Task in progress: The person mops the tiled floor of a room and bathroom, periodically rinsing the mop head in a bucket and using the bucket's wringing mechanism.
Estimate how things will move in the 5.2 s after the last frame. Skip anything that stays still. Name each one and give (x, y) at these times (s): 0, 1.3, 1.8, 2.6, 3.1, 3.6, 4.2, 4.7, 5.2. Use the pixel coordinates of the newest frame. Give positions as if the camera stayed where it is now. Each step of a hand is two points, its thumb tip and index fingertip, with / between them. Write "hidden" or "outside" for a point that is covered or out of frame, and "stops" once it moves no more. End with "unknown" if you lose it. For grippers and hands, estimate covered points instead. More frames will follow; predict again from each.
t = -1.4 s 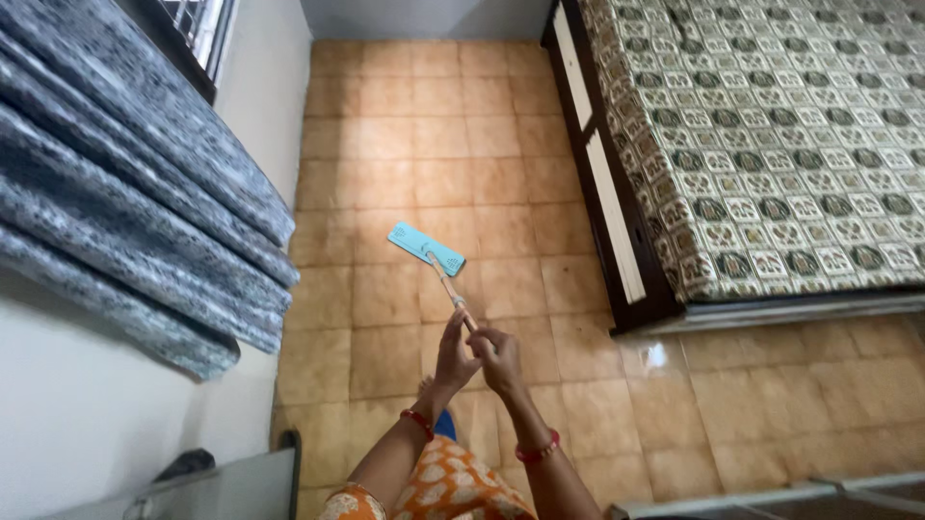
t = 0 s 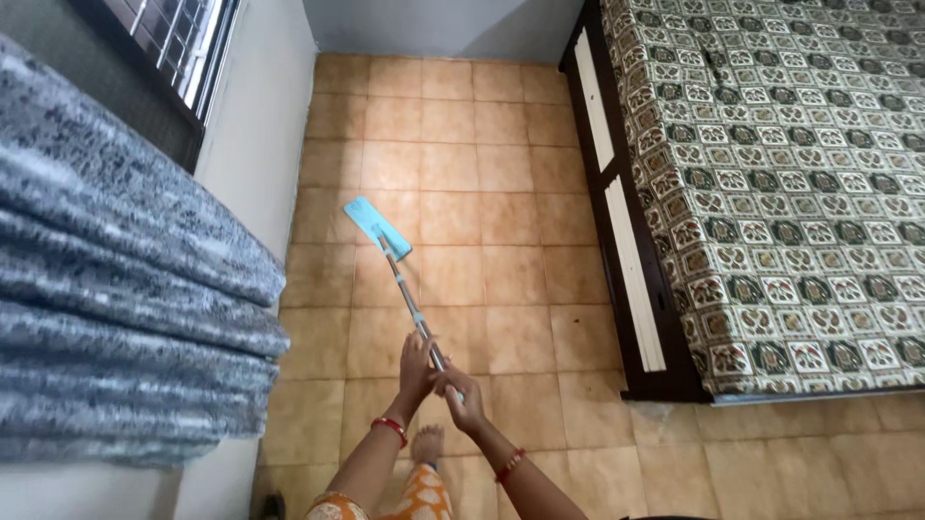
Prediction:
flat mop with turquoise head and steel handle: (409, 300) (478, 357) (511, 508) (477, 505) (416, 476) (485, 504) (492, 370) (515, 380) outside
left hand: (448, 358)/(434, 339) (482, 408)/(485, 404) outside outside (458, 497)/(438, 465) outside/(493, 491) (498, 412)/(495, 370) (518, 413)/(514, 397) outside
right hand: (447, 384)/(442, 393) (484, 443)/(499, 437) outside outside outside outside (474, 499)/(489, 501) (502, 483)/(508, 489) outside

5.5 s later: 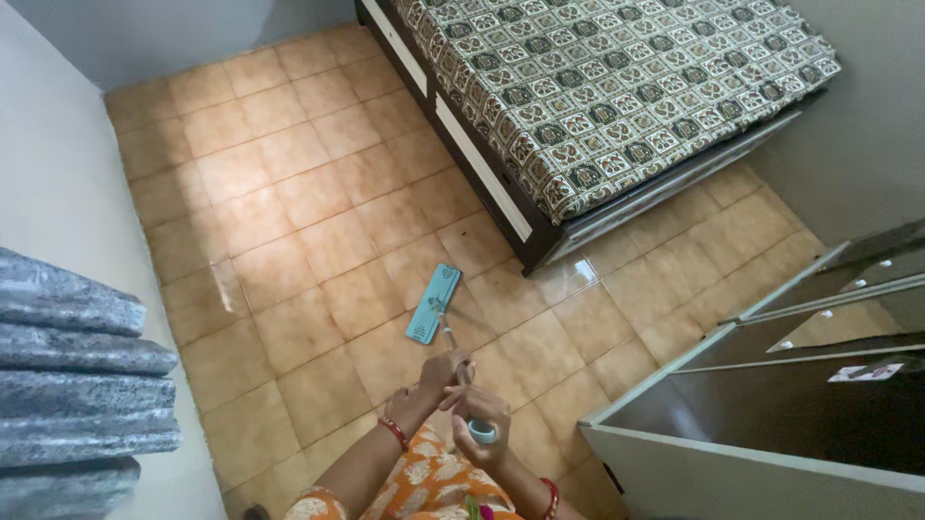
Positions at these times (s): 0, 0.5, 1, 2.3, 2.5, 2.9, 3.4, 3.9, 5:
flat mop with turquoise head and steel handle: (451, 344) (440, 290) (425, 257) (444, 338) (447, 297) (470, 346) (512, 435) (525, 389) (561, 404)
left hand: (472, 364)/(468, 363) (464, 336)/(464, 331) (454, 313)/(453, 303) (446, 381)/(443, 378) (441, 334)/(440, 327) (471, 390)/(468, 380) (510, 484)/(504, 474) (515, 432)/(512, 424) (530, 482)/(533, 457)
right hand: (455, 416)/(460, 424) (463, 371)/(459, 381) (453, 311)/(442, 319) (395, 438)/(397, 428) (391, 372)/(398, 368) (425, 431)/(430, 427) outside (460, 487)/(470, 483) (515, 478)/(511, 479)

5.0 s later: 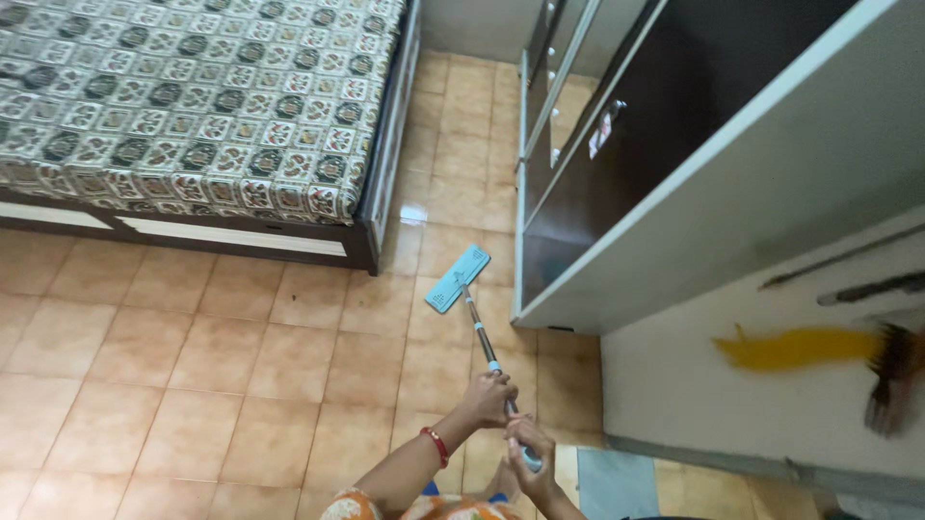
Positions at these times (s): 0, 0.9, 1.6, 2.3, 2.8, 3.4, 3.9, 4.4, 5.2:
flat mop with turquoise head and steel handle: (487, 351) (510, 380) (553, 484) outside (473, 503) outside outside outside outside
left hand: (524, 417)/(510, 399) (548, 430)/(540, 427) outside outside outside/(477, 501) outside outside outside outside
right hand: (512, 440)/(511, 442) (572, 475)/(562, 464) outside outside outside outside outside outside outside

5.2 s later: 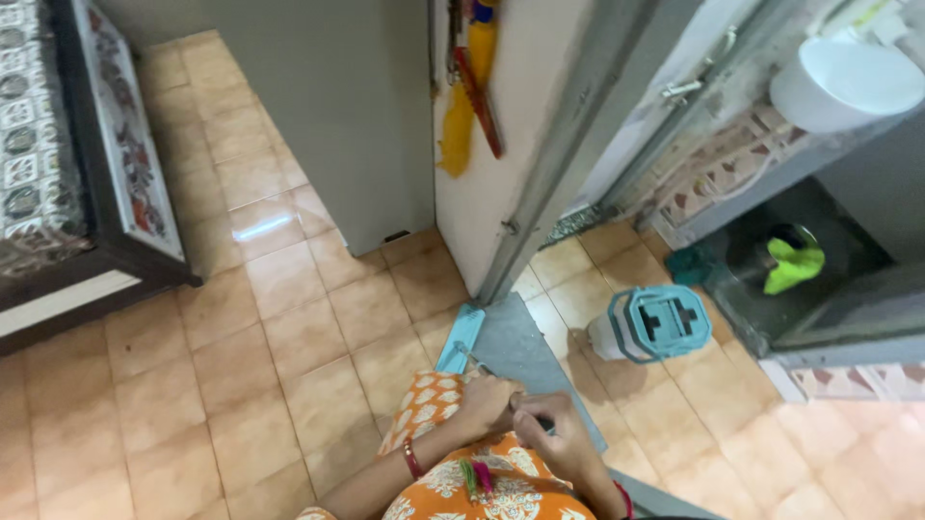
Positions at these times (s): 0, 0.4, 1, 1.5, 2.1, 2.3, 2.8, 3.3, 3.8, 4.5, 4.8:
flat mop with turquoise head and steel handle: (470, 361) (484, 370) (554, 301) (617, 287) (755, 196) (766, 175) (769, 207) (841, 227) (750, 277) (856, 331) outside
turquoise mop wringer bucket: (653, 324) (653, 324) (653, 324) (653, 324) (675, 333) (679, 319) (746, 296) stops
left hand: (528, 409)/(521, 397) (513, 390)/(507, 362) (556, 332)/(548, 336) (619, 250)/(610, 265) (731, 144)/(713, 167) (739, 125)/(721, 151) (734, 167)/(725, 191) (830, 173)/(807, 187) (713, 240)/(716, 251) (872, 315)/(862, 326) outside
right hand: (518, 420)/(533, 437) (533, 387)/(518, 406) (758, 346)/(800, 292) outside (697, 337)/(695, 337) (715, 327)/(711, 332) (767, 303)/(770, 314) (789, 329)/(775, 325) (739, 328)/(735, 327) (742, 318)/(734, 318) (751, 303)/(741, 303)

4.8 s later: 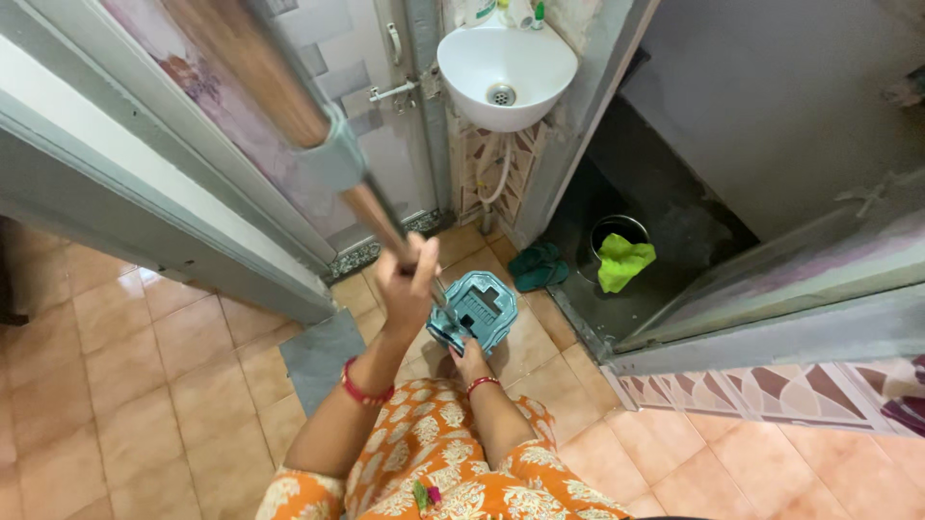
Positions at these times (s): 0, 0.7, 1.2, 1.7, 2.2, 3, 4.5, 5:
flat mop with turquoise head and steel handle: (393, 243) (450, 209) (401, 193) (461, 194) (477, 217) (503, 243) (504, 229) (507, 227)
left hand: (432, 248)/(427, 258) (466, 190)/(462, 204) (418, 176)/(417, 199) (480, 177)/(474, 199) (488, 227)/(483, 229) (468, 322)/(446, 300) (487, 304)/(475, 280) (469, 281)/(466, 267)
right hand: (463, 322)/(463, 321) (502, 250)/(509, 208) (463, 354)/(474, 340) (462, 322)/(469, 322) (492, 252)/(490, 240) (482, 226)/(486, 249) (487, 211)/(489, 234) (485, 215)/(487, 239)

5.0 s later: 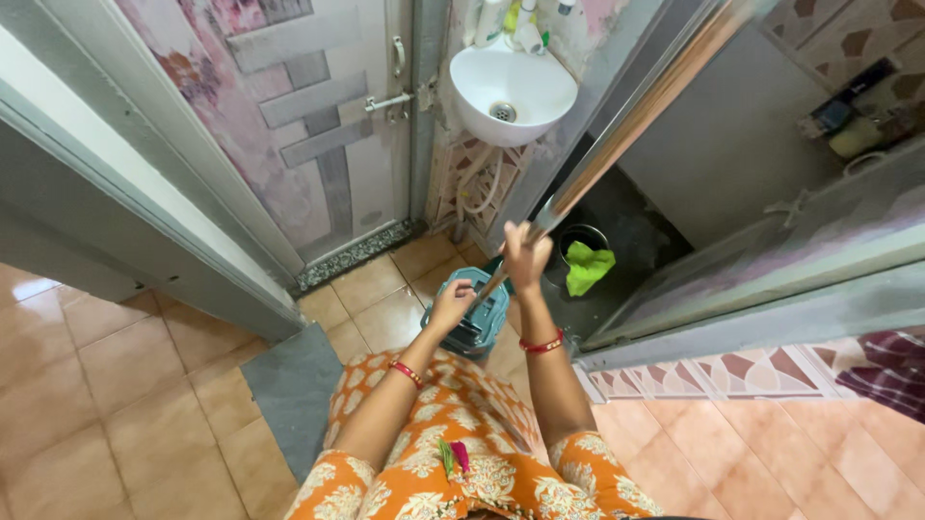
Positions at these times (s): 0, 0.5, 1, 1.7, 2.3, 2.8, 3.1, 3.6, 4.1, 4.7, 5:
flat mop with turquoise head and steel handle: (532, 238) (497, 261) (543, 220) (539, 222) (548, 236) (516, 251) (562, 179) (583, 138) (601, 117) (619, 106) (623, 99)
left hand: (477, 291)/(472, 277) (468, 312)/(462, 294) (468, 319)/(464, 306) (466, 315)/(464, 303) (464, 321)/(462, 311) (466, 317)/(464, 306) (488, 284)/(484, 269) (543, 229)/(534, 200) (560, 200)/(557, 175) (573, 176)/(576, 148) (580, 170)/(581, 145)
right hand: (511, 227)/(513, 249) (476, 255)/(480, 272) (518, 214)/(518, 235) (512, 219)/(514, 240) (517, 231)/(520, 252) (496, 244)/(502, 263) (550, 156)/(548, 178) (582, 96)/(582, 118) (615, 58)/(614, 83) (652, 17)/(648, 45) (656, 12)/(653, 38)

